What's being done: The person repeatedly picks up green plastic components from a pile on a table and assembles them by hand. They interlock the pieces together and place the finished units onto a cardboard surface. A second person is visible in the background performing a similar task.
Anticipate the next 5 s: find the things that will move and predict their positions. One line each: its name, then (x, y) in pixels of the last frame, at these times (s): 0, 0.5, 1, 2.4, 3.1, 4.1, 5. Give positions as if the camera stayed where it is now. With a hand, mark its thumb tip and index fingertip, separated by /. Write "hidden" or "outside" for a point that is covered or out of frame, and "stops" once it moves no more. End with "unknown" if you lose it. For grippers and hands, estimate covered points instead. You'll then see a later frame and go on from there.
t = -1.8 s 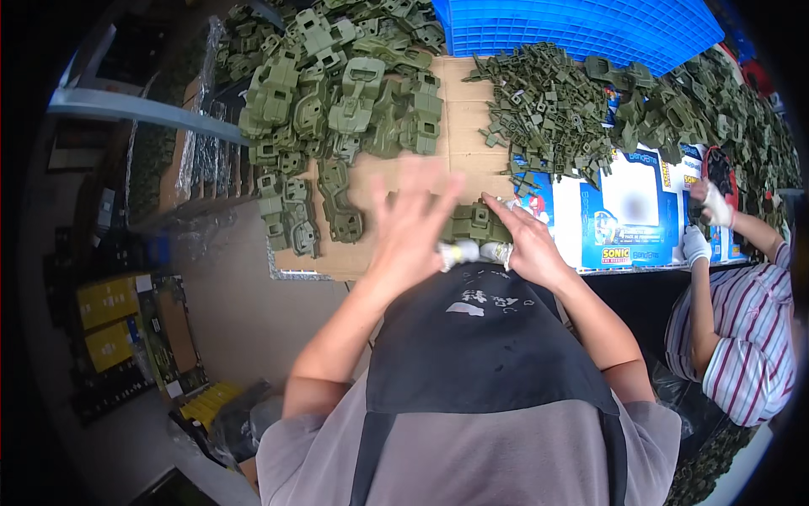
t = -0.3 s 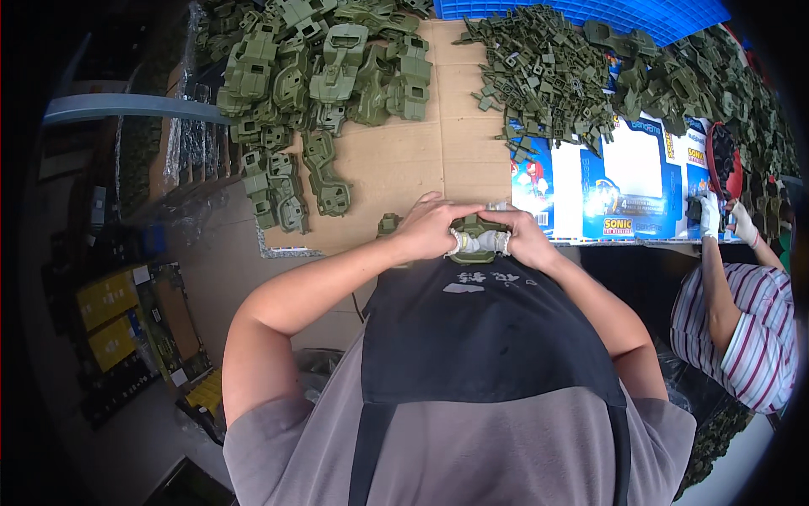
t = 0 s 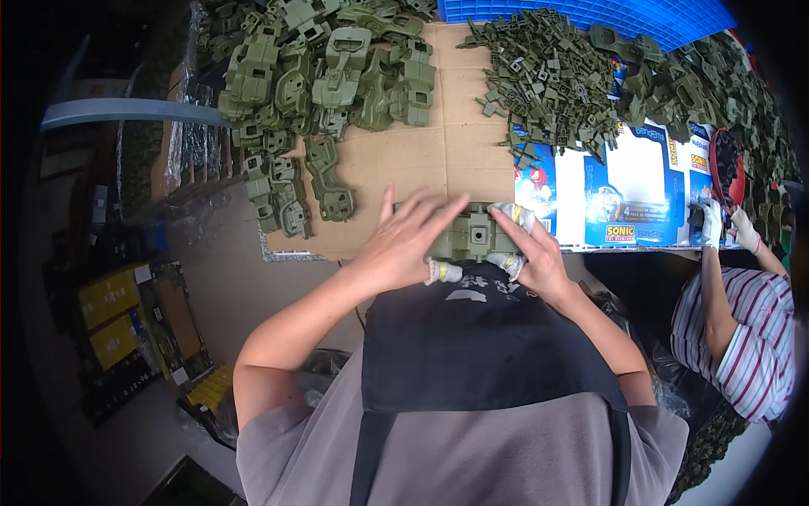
green plastic toy car body: (465, 233) (469, 216) (482, 234) (471, 187) (533, 215) (656, 159) (656, 159)
green plastic car body half with inserts: (327, 180) (327, 180) (327, 180) (327, 180) (327, 180) (435, 173) (399, 185)
green plastic car body half: (327, 180) (327, 180) (327, 180) (327, 180) (327, 180) (445, 177) (486, 177)
left hand: (440, 258)/(468, 200) (448, 247)/(481, 203) (445, 262)/(445, 209) (473, 210)/(447, 143) (486, 240)/(478, 165) (366, 191)/(383, 159) (383, 162)/(415, 160)
right hand: (497, 254)/(494, 210) (504, 248)/(501, 211) (534, 255)/(532, 200) (494, 185)/(510, 115) (582, 237)/(586, 205) (471, 217)/(474, 153) (540, 117)/(547, 109)

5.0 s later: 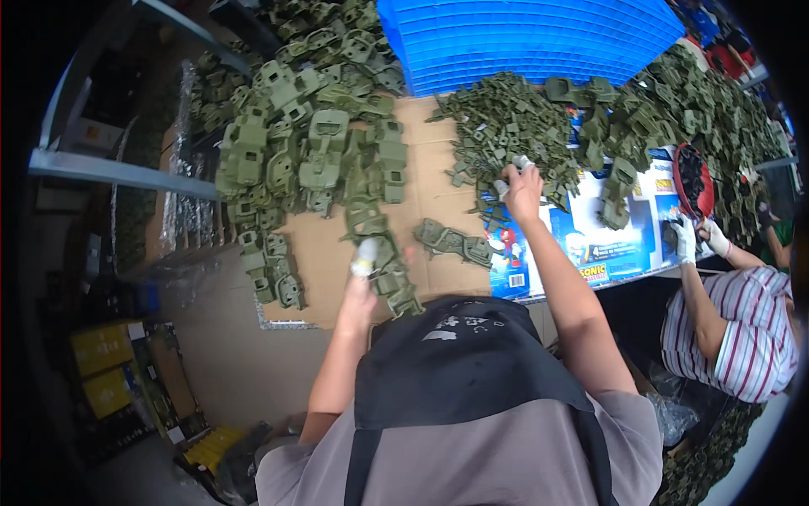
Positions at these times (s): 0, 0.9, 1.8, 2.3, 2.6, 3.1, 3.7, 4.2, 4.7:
green plastic car body half with inserts: (382, 257) (420, 289) (425, 287) (434, 294) (428, 293) (376, 261) (393, 241) (446, 294) (445, 307)
green plastic car body half: (454, 243) (454, 243) (454, 243) (454, 243) (454, 243) (450, 226) (403, 250) (451, 295) (449, 308)
left hand: (365, 242)/(394, 236) (438, 302)/(440, 266) (409, 256)/(434, 263) (443, 260)/(449, 260) (432, 263)/(435, 261) (373, 256)/(359, 238) (401, 250)/(394, 228) (441, 306)/(458, 267) (445, 319)/(453, 284)
right hand: (503, 180)/(509, 172) (464, 281)/(448, 268) (500, 284)/(491, 272) (481, 321)/(450, 319) (471, 322)/(444, 320) (465, 267)/(464, 227) (448, 280)/(441, 247) (472, 302)/(461, 269) (465, 312)/(455, 286)

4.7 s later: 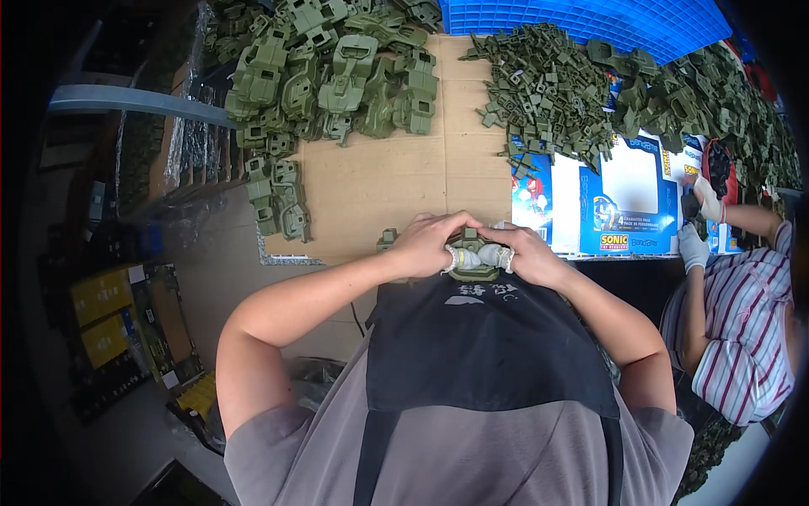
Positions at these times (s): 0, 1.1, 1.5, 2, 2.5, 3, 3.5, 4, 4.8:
green plastic car body half with inserts: (465, 250) (470, 206) (475, 225) (494, 229) (556, 214) (644, 168) stops
green plastic car body half: (470, 250) (469, 206) (475, 225) (496, 229) (556, 214) (644, 168) stops
green plastic car body half with inserts: (291, 202) (291, 202) (291, 202) (291, 202) (291, 202) (332, 181) (472, 167) (452, 187) (400, 199)
green plastic car body half: (291, 202) (291, 202) (291, 202) (291, 202) (291, 202) (332, 181) (471, 167) (458, 192) (470, 212)
left hand: (465, 263)/(477, 225) (449, 232)/(427, 165) (475, 240)/(474, 170) (444, 272)/(452, 185) (479, 236)/(459, 169) (346, 226)/(313, 200) (459, 219)/(421, 161) (449, 225)/(400, 168) (372, 188)/(411, 175)
right hand: (487, 257)/(478, 229) (484, 212)/(482, 151) (496, 242)/(487, 170) (537, 257)/(542, 207) (587, 244)/(601, 216) (632, 207)/(658, 195) (469, 206)/(488, 167) (472, 222)/(470, 172) (525, 182)/(529, 172)

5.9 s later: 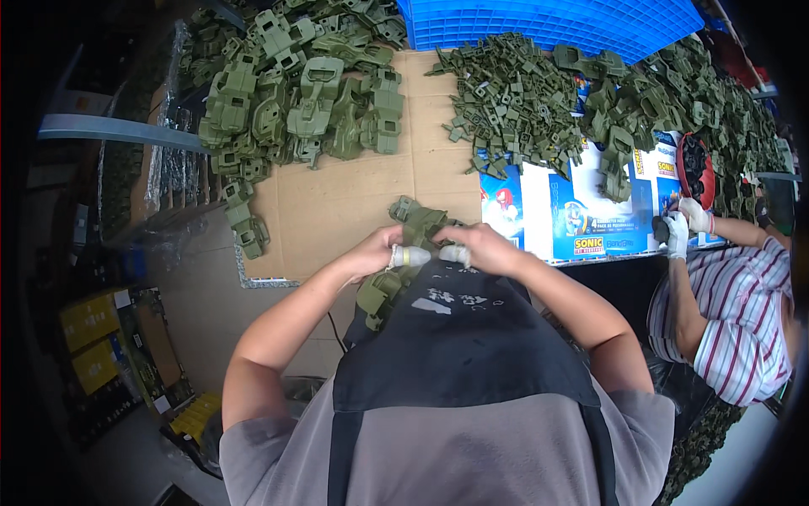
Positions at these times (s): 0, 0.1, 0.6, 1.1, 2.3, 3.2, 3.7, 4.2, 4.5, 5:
green plastic car body half with inserts: (399, 266) (391, 235) (367, 235) (391, 230) (408, 249) (379, 209) (381, 200) (436, 258) stops
green plastic car body half: (442, 225) (442, 225) (442, 225) (442, 225) (442, 225) (395, 212) (388, 203) (441, 257) stops
left hand: (424, 259)/(430, 238) (401, 211)/(401, 206) (348, 210)/(374, 205) (370, 206)/(400, 208) (406, 223)/(414, 220) (392, 203)/(361, 181) (371, 204)/(354, 179) (417, 269)/(444, 224) (420, 271)/(446, 235) (418, 278)/(441, 232)
right hand: (453, 256)/(437, 238) (472, 210)/(456, 192) (487, 194)/(470, 178) (467, 273)/(456, 262) (453, 276)/(423, 275) (423, 252)/(420, 200) (429, 240)/(420, 203) (469, 260)/(449, 227) (467, 264)/(448, 238) (461, 269)/(451, 244)

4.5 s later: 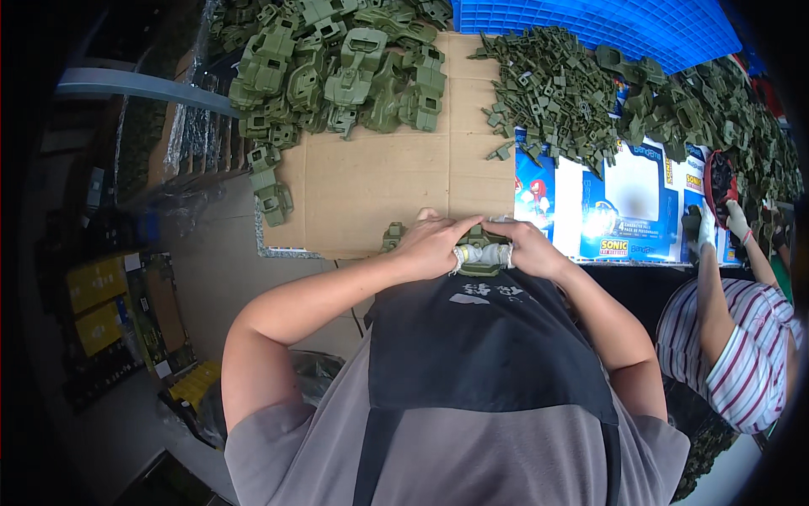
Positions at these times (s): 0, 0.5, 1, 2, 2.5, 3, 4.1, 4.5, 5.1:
green plastic car body half with inserts: (468, 247) (464, 246) (473, 248) (448, 239) (469, 198) (479, 223) (652, 175) stops
green plastic car body half: (473, 247) (469, 246) (475, 247) (448, 238) (468, 198) (481, 223) (652, 175) stops
green plastic car body half with inserts: (269, 186) (269, 186) (269, 186) (269, 186) (269, 186) (269, 186) (319, 206) (435, 211) (475, 218)
green plastic car body half: (269, 186) (269, 186) (269, 186) (269, 186) (269, 186) (269, 186) (319, 206) (434, 211) (473, 218)
left hand: (451, 253)/(480, 218) (448, 260)/(476, 215) (457, 251)/(478, 211) (426, 256)/(430, 210) (438, 222)/(404, 153) (464, 244)/(467, 179) (316, 226)/(308, 212) (371, 189)/(392, 172) (432, 234)/(480, 172)
right hand: (499, 250)/(482, 222) (492, 255)/(485, 228) (496, 254)/(485, 224) (440, 248)/(428, 206) (474, 200)/(468, 140) (506, 239)/(510, 184) (598, 212)/(618, 186) (479, 247)/(464, 186) (504, 225)/(482, 186)

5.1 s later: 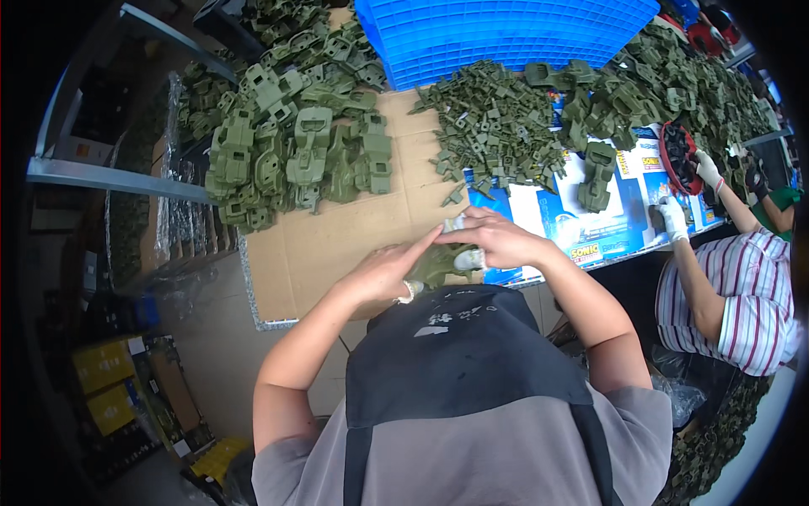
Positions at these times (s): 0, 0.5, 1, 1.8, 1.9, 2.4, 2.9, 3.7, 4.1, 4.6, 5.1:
green plastic car body half with inserts: (436, 264) (407, 231) (310, 259) (392, 252) (398, 258) (410, 281) (391, 247) (421, 274) (418, 278) (379, 256) (385, 223)
green plastic car body half: (436, 264) (413, 233) (425, 222) (441, 242) (441, 242) (441, 242) (441, 242) (441, 242) (441, 242) (432, 238) (411, 227)
small green plastic insert: hidden hidden hidden (435, 203) (435, 221) (443, 244) hidden hidden hidden hidden hidden
left hand: (404, 286)/(433, 222) (410, 273)/(371, 226) (301, 272)/(327, 265) (417, 240)/(405, 204) (427, 246)/(418, 205) (437, 280)/(434, 250) (370, 227)/(388, 225) (428, 240)/(436, 243) (425, 248)/(431, 247) (356, 241)/(371, 242) (397, 237)/(373, 217)
right hand: (466, 264)/(438, 233) (429, 273)/(431, 211) (450, 256)/(434, 213) (451, 227)/(444, 209) (455, 234)/(444, 217) (459, 259)/(445, 247) (486, 217)/(483, 207) (473, 299)/(446, 297) (472, 304)/(441, 303) (457, 260)/(442, 233) (431, 275)/(435, 224)

